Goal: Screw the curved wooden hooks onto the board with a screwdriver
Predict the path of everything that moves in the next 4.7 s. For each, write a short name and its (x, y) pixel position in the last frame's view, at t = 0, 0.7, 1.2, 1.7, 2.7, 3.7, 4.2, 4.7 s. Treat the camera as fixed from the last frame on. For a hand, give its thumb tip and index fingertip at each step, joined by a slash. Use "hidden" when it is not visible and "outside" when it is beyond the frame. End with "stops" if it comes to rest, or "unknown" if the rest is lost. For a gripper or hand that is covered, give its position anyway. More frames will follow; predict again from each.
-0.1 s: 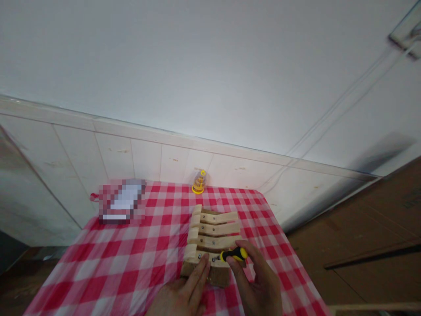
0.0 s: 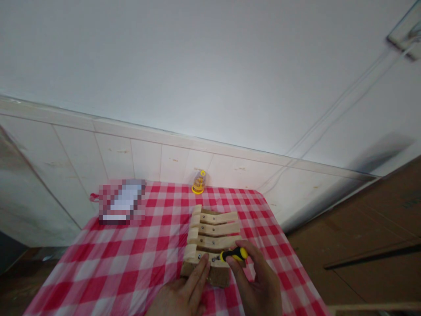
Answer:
yellow and black screwdriver: (232, 255) (232, 254) (230, 253) (232, 253) (230, 253) (231, 255) (231, 255) (214, 242)
right hand: (232, 254)/(235, 243) (231, 252)/(236, 244) (226, 253)/(230, 242) (227, 250)/(234, 241) (233, 255)/(233, 237) (230, 255)/(234, 246) (229, 254)/(234, 247) (213, 242)/(214, 221)

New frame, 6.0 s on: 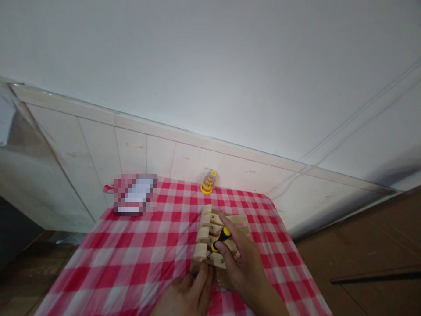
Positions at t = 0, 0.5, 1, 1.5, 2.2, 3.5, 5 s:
right hand: (221, 240)/(218, 214) (219, 245)/(208, 228) (217, 241)/(212, 222) (216, 240)/(211, 222) (221, 239)/(215, 220) (217, 238)/(213, 220) (220, 241)/(214, 224)

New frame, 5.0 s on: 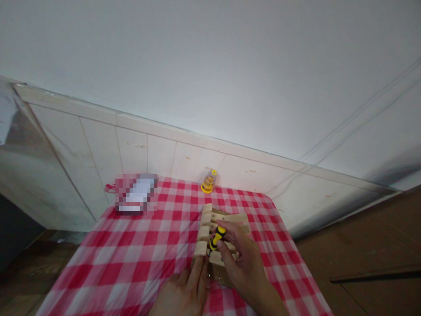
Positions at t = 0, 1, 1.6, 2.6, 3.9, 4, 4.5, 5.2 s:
left hand: (193, 284)/(206, 266) (200, 286)/(208, 270) (198, 289)/(208, 273) (199, 290)/(207, 276) (198, 288)/(208, 271) stops
right hand: (221, 239)/(215, 222) (219, 235)/(218, 221) (221, 239)/(217, 222) (218, 238)/(215, 224) (218, 235)/(220, 222) (218, 235)/(221, 223) (215, 238)/(220, 230) (215, 238)/(214, 228)

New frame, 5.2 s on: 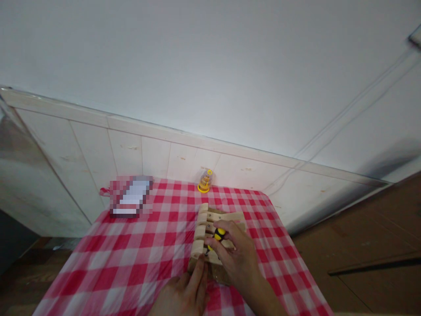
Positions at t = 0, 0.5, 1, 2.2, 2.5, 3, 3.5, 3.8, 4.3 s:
yellow and black screwdriver: (216, 239) (236, 241) (238, 250) (236, 253) stops
left hand: (195, 288)/(204, 272) (194, 289)/(206, 271) (192, 289)/(206, 270) (191, 292)/(204, 276) (190, 293)/(204, 277) (192, 295)/(202, 278) (190, 294)/(203, 277) (191, 295)/(204, 277) (189, 296)/(202, 282)
right hand: (211, 237)/(210, 227) (237, 243)/(238, 227) (240, 251)/(241, 236) (242, 256)/(240, 240) (240, 252)/(241, 241) (235, 252)/(242, 244) (242, 257)/(240, 240) (244, 260)/(242, 241) (241, 257)/(242, 242)

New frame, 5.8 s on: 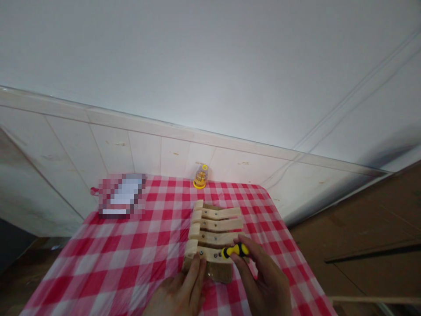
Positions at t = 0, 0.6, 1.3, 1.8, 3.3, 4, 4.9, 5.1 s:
left hand: (187, 293)/(203, 274) (188, 290)/(204, 268) (185, 292)/(202, 273) (188, 290)/(204, 271) (189, 287)/(204, 264) (187, 291)/(205, 270) (188, 285)/(204, 261) (189, 288)/(205, 266)

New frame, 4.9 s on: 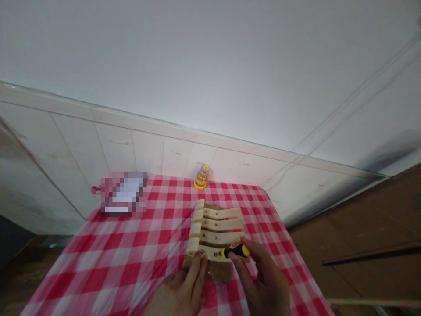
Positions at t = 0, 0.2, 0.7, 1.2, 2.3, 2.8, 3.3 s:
yellow and black screwdriver: (234, 252) (233, 252) (235, 251) (220, 243) (212, 239) (208, 237) (210, 236)
left hand: (188, 284)/(204, 260) (189, 287)/(205, 266) (190, 286)/(205, 263) (189, 290)/(204, 269) (191, 287)/(206, 265) stops
right hand: (237, 254)/(241, 241) (236, 253)/(241, 241) (235, 252)/(240, 240) (222, 247)/(224, 230) (216, 240)/(209, 222) (211, 239)/(202, 220) (208, 234)/(209, 226)

